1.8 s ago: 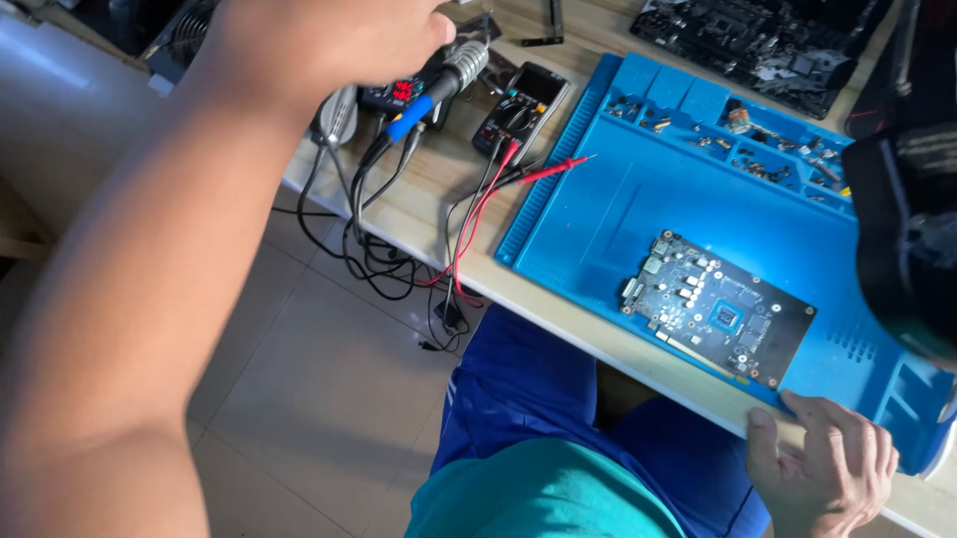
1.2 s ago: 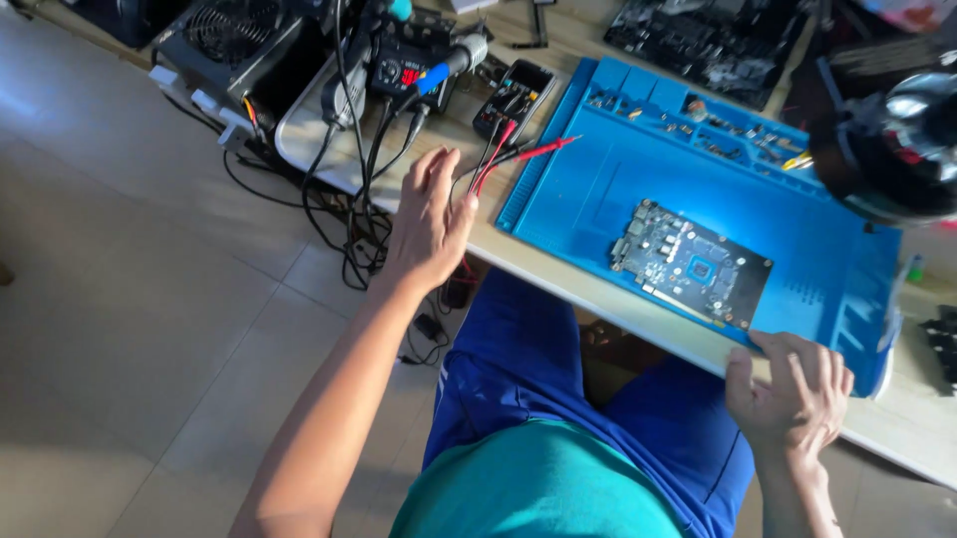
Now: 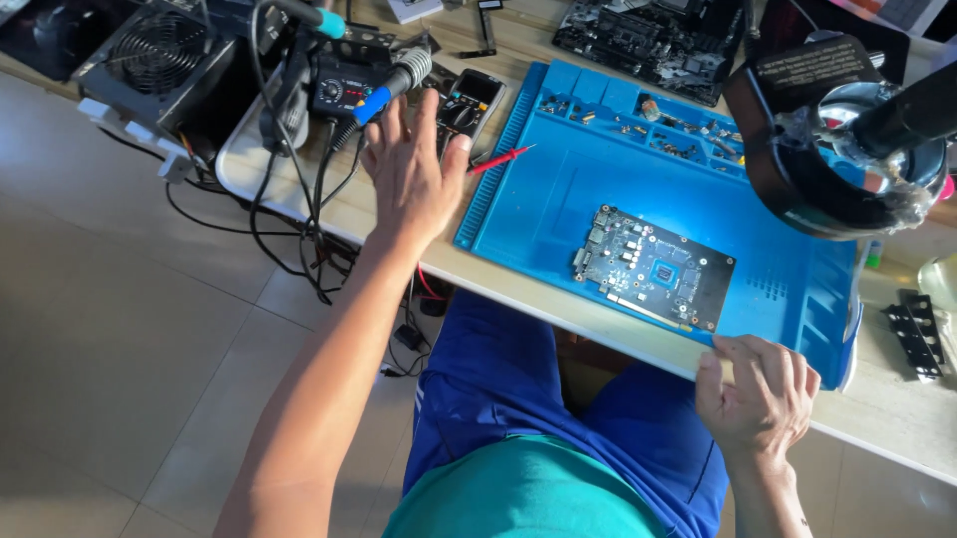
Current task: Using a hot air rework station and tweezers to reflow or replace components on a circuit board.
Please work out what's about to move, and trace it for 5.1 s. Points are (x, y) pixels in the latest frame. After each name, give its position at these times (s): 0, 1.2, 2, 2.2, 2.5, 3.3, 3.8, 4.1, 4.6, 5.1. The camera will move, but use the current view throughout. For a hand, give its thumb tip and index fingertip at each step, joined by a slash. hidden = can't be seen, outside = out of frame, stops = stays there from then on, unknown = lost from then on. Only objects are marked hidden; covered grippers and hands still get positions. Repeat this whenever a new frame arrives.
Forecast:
blue compartment lid: (621, 96) (621, 96) (621, 96) (621, 96) (632, 81) (635, 66) stops
blue compartment lid: (591, 87) (594, 92) (606, 60) (608, 50) (607, 52) stops
blue compartment lid: (561, 79) hidden hidden hidden hidden hidden (577, 57) (574, 68) (568, 73) (576, 56)
left hand: (460, 137)/(430, 91) (579, 97)/(592, 90) (600, 68)/(605, 65) (609, 121)/(618, 103) (621, 72)/(607, 94) (589, 33)/(585, 37) (590, 40)/(597, 35) (585, 80)/(589, 65) (560, 100)/(577, 74) (575, 41)/(563, 62)

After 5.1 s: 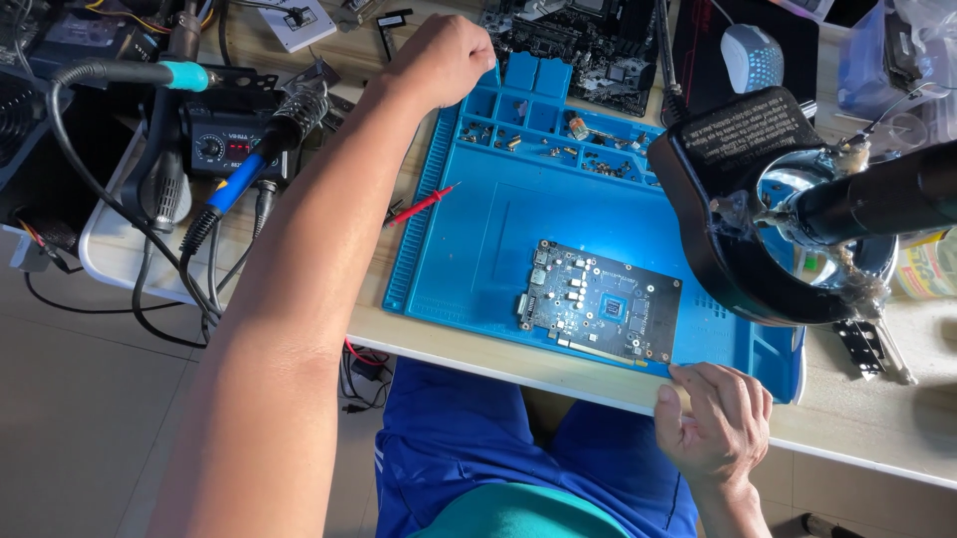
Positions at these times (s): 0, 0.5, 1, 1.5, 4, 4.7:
blue compartment lid: (489, 72) (491, 73) (491, 74) (482, 100) (532, 118) (532, 118)
left hand: (486, 53)/(477, 78) (496, 53)/(474, 76) (497, 58)/(482, 81) (495, 88)/(489, 95) outside (477, 356)/(471, 361)

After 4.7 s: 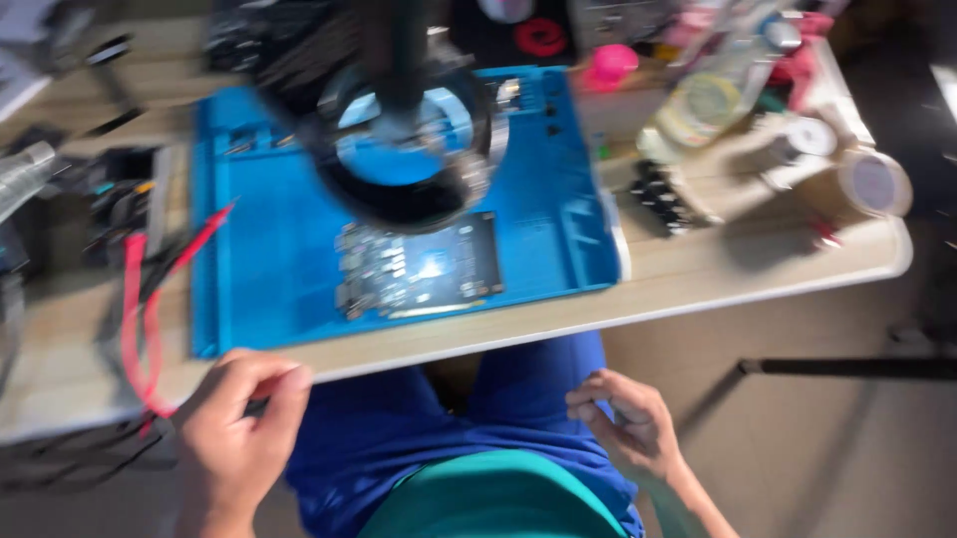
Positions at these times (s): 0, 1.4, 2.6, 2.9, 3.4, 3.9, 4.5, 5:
metal tweezers: hidden (817, 3) outside outside outside outside outside (703, 157)
right hand: (583, 401)/(572, 403) outside outside outside outside outside outside unknown

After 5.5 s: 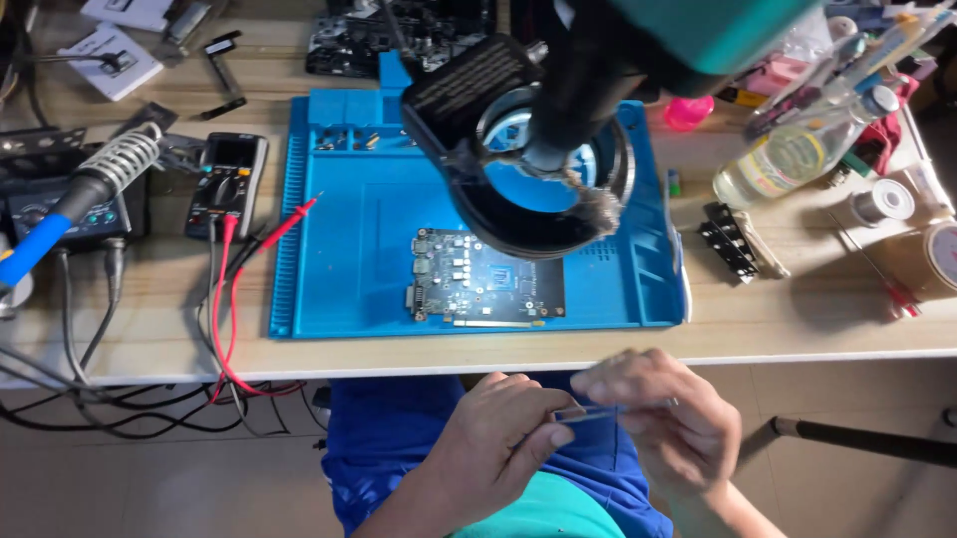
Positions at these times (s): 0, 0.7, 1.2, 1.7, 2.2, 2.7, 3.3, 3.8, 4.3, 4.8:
metal tweezers: (606, 409) (492, 170) (436, 51) (432, 56) (429, 58) (427, 60) (434, 54) (469, 46) (536, 150) (601, 250)
left hand: (566, 435)/(579, 410) (370, 326)/(381, 329) (339, 310)/(364, 318) (346, 312)/(363, 319) (347, 311)/(365, 317) (353, 311)/(365, 317) (353, 308)/(365, 315) (349, 306)/(360, 319) (367, 303)/(370, 311) (386, 299)/(384, 297)
right hand: (622, 419)/(604, 404) (461, 89)/(462, 86) (428, 58)/(426, 48) (424, 65)/(425, 63) (420, 66)/(421, 65) (419, 67)/(422, 72) (424, 60)/(424, 54) (466, 39)/(469, 45) (578, 180)/(581, 192) (596, 254)/(597, 246)

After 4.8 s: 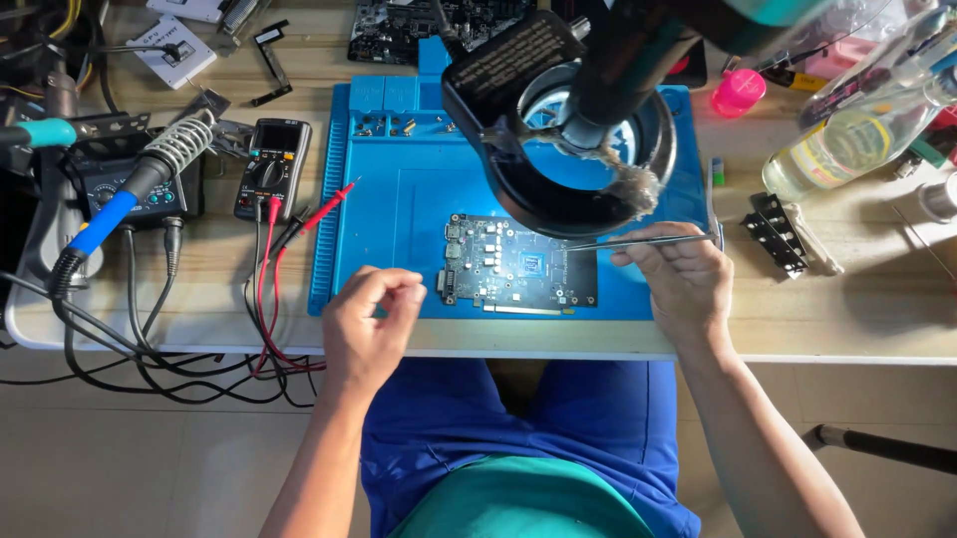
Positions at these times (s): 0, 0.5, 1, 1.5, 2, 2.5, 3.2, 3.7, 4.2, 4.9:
graphics card circuit board: (519, 265) (519, 265) (519, 265) (519, 265) (519, 265) (519, 265) (515, 265) (512, 266) (503, 260) (555, 292)
metal tweezers: (639, 242) (623, 254) (625, 256) (631, 256) (631, 257) (630, 253) (620, 247) (610, 240) (612, 238) (628, 229)
left hand: (421, 285)/(419, 283) (490, 252)/(443, 166) (604, 137)/(545, 115) (704, 130)/(658, 124) (626, 172)/(614, 96) (461, 252)/(443, 211) (488, 317)/(462, 218) (481, 317)/(456, 221) (469, 309)/(442, 222) (666, 176)/(634, 84)
right hand: (633, 247)/(635, 238) (609, 257)/(604, 257) (607, 259)/(604, 254) (612, 259)/(611, 255) (610, 258)/(612, 259) (608, 254)/(609, 248) (612, 246)/(609, 252) (607, 237)/(605, 241) (613, 237)/(609, 230) (613, 238)/(609, 248)

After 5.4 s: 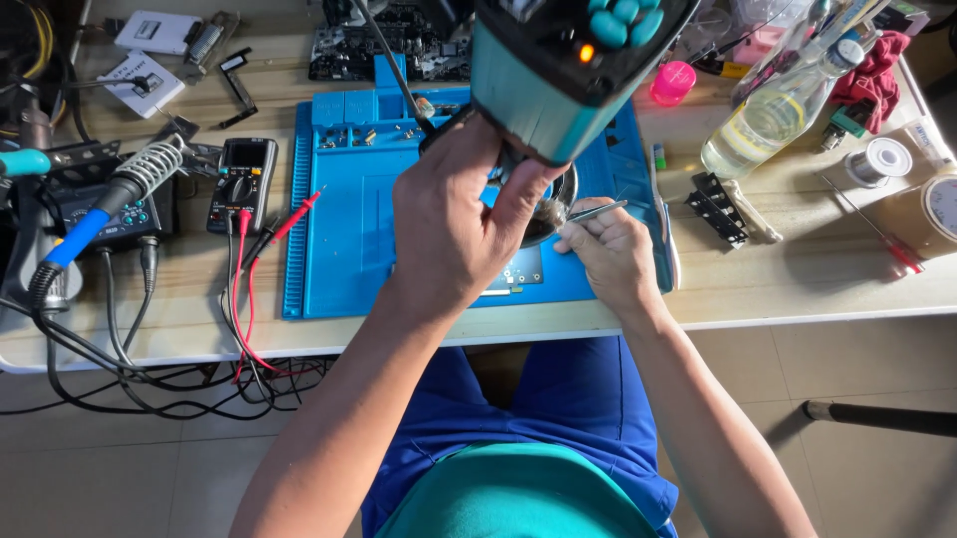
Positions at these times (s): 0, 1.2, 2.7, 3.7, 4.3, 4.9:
graphics card circuit board: (508, 272) (508, 272) (508, 272) (508, 272) (508, 272) (464, 255)
left hand: (551, 166)/(522, 158) (563, 179)/(495, 154) (553, 178)/(509, 169) (545, 181)/(499, 164) (405, 239)/(395, 215) (448, 272)/(440, 214)

